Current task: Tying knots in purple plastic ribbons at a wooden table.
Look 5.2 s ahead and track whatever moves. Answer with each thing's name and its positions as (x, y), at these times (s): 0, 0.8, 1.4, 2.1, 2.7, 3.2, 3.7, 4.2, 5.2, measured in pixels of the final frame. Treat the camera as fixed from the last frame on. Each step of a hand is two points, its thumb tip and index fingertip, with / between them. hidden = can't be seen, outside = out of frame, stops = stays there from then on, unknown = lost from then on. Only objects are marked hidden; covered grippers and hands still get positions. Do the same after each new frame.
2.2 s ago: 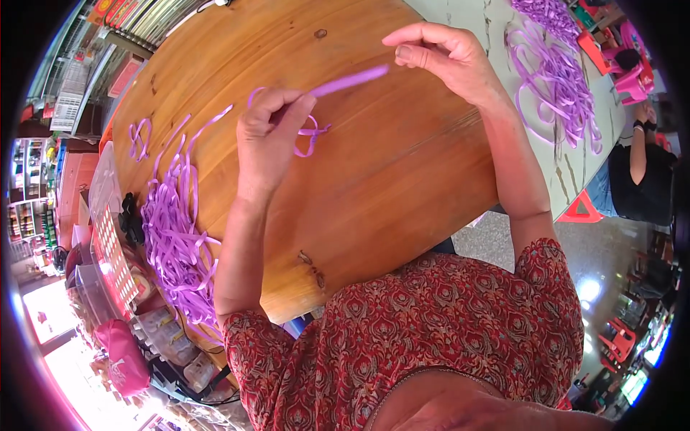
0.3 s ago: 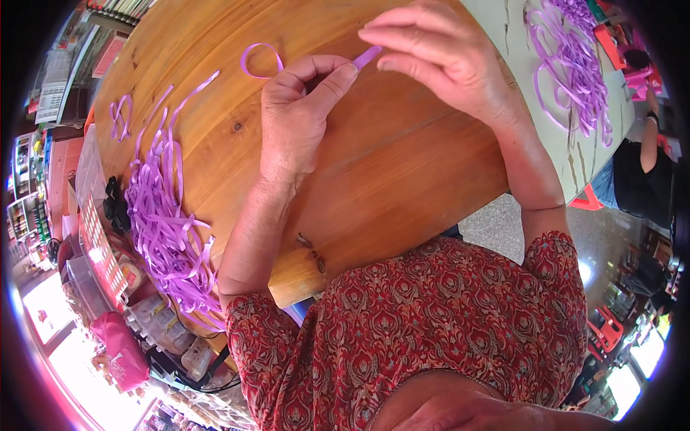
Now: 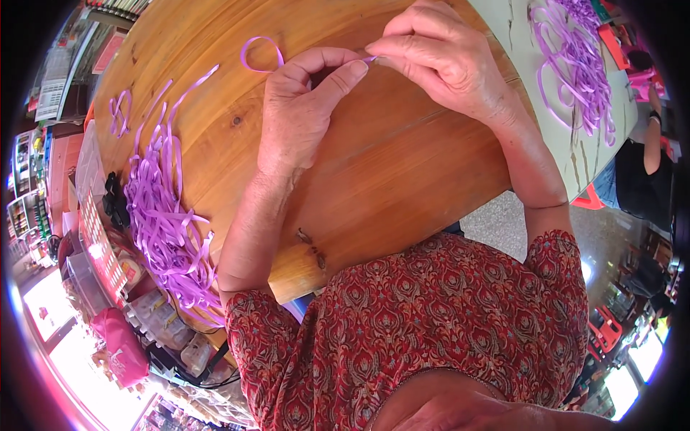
purple plastic ribbon: (369, 60) (350, 62) (343, 51) (334, 61) (313, 69) (311, 76) (333, 77) (330, 76) (347, 62)
left hand: (355, 67)/(357, 63) (339, 63)/(340, 57) (335, 64)/(334, 51) (327, 75)/(334, 70) (317, 81)/(326, 83) (339, 91)/(337, 84) (335, 82)/(331, 79) (331, 81)/(326, 76) (341, 70)/(340, 63)
right hand: (385, 55)/(377, 47) (388, 57)/(377, 53) (366, 69)/(344, 57) (351, 79)/(351, 63) (345, 92)/(351, 78) (358, 93)/(362, 80) (353, 91)/(360, 80) (346, 84)/(354, 76) (374, 61)/(367, 60)

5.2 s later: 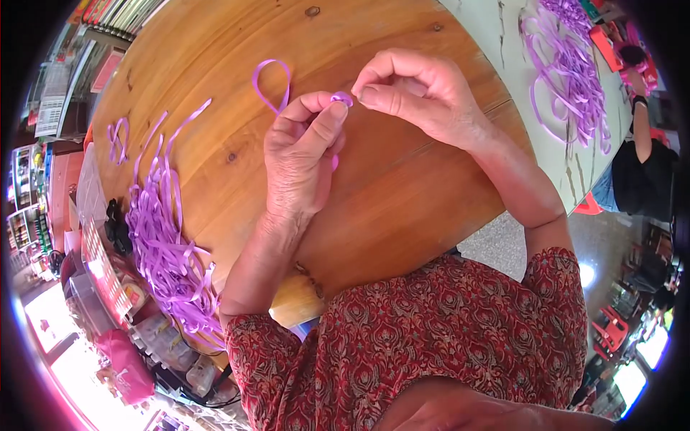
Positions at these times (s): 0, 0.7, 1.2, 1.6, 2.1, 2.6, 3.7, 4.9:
purple plastic ribbon: (341, 99) (354, 107) (348, 101) (346, 106) (355, 106) (357, 104) (356, 100) (348, 100)
left hand: (334, 108)/(334, 100) (347, 121)/(345, 104) (344, 114)/(340, 100) (341, 115)/(340, 102) (349, 120)/(349, 105) (345, 121)/(343, 101) (343, 112)/(340, 99) (332, 110)/(333, 102)
right hand: (367, 99)/(361, 96) (369, 97)/(361, 106) (370, 100)/(360, 91) (366, 111)/(358, 101) (372, 111)/(369, 105) (373, 98)/(365, 96) (368, 84)/(368, 80) (374, 100)/(379, 93)

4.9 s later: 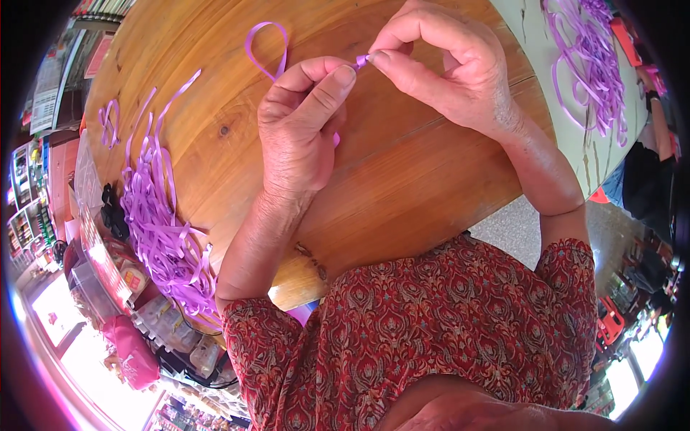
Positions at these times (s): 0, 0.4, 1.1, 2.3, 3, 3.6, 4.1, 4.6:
purple plastic ribbon: (361, 61) (360, 64) (358, 67) (318, 100) (326, 82) (306, 52) (337, 3) (343, 19)
right hand: (395, 63)/(402, 54) (400, 49)/(395, 26) (394, 54)/(391, 45) (373, 67)/(367, 45) (340, 84)/(337, 75) (384, 28)/(363, 16) (582, 27)/(585, 21) (592, 35)/(590, 32)

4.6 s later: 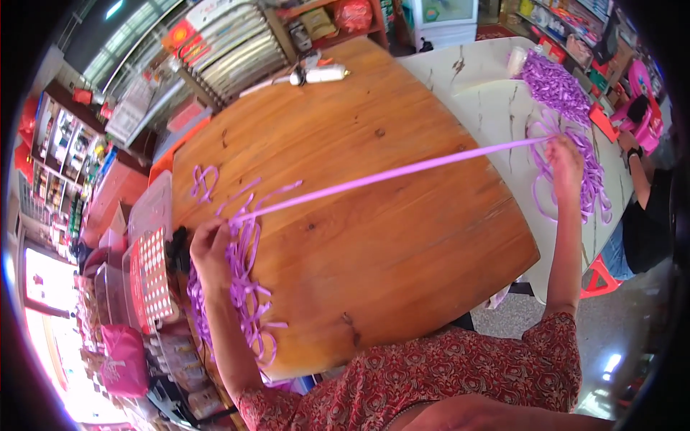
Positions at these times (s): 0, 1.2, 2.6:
purple plastic ribbon: (395, 172) (363, 225) (401, 217)
left hand: (227, 225)/(226, 220) (335, 209)/(333, 189) (390, 232)/(396, 231)
right hand: (555, 142)/(554, 141) (419, 181)/(406, 162) (410, 235)/(406, 214)

